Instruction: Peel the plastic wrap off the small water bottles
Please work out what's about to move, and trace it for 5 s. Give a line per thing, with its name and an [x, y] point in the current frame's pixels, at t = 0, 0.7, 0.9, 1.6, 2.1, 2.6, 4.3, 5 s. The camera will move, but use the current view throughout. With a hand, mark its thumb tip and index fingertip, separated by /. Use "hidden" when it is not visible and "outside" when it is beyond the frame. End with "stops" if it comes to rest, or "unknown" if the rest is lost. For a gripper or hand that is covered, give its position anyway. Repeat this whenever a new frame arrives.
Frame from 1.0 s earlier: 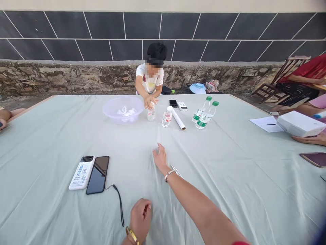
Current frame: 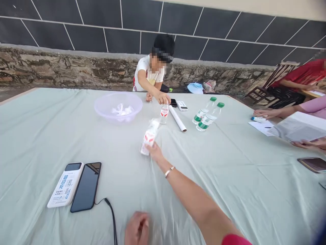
small water bottle with red label: [149, 139] hidden hidden outside outside hidden outside outside
white utility knife: hidden [177, 177] [173, 174] [169, 220] [185, 184] [196, 201] [210, 222] [210, 222]
clear plastic wrap sheet: [150, 137] [142, 227] [144, 220] [141, 206] [142, 210] hidden [156, 242] outside
left hand: [145, 216]/[148, 218] [138, 221]/[142, 213] [143, 215]/[144, 213] [139, 201]/[141, 202] [142, 205]/[143, 203] unknown
right hand: [146, 143]/[147, 142] [181, 197]/[180, 189] [183, 191]/[182, 187] outside [194, 198]/[191, 193] [195, 215]/[195, 201] [166, 242]/[154, 229] outside/[165, 238]

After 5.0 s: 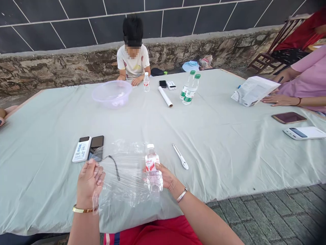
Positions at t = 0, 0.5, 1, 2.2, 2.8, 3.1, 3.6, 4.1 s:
small water bottle with red label: [153, 169] [150, 175] [159, 167] [174, 143] [167, 127] stops
clear plastic wrap sheet: [125, 176] [117, 183] [123, 173] [141, 159] [141, 156] [135, 167] [138, 178] [139, 168]
left hand: [99, 157]/[95, 167] [84, 159]/[84, 170] [94, 161]/[92, 156] [118, 163]/[114, 171] [122, 165]/[118, 173] [135, 169]/[130, 177] [129, 183]/[125, 191] [134, 160]/[135, 164]
right hand: [155, 164]/[148, 164] [153, 168]/[146, 165] [160, 158]/[153, 159] [172, 141]/[177, 135] [163, 129]/[175, 121] [135, 182]/[128, 158] [150, 165]/[150, 166] [137, 170]/[138, 166]

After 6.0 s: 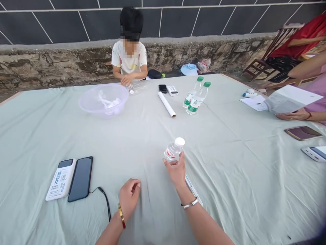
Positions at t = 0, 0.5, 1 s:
small water bottle with red label: [174, 151] [156, 121] [154, 105]
left hand: [139, 183]/[141, 184] [143, 192]/[147, 196] [142, 192]/[146, 197]
right hand: [166, 158]/[179, 148] [152, 127]/[157, 124] [153, 119]/[158, 113]

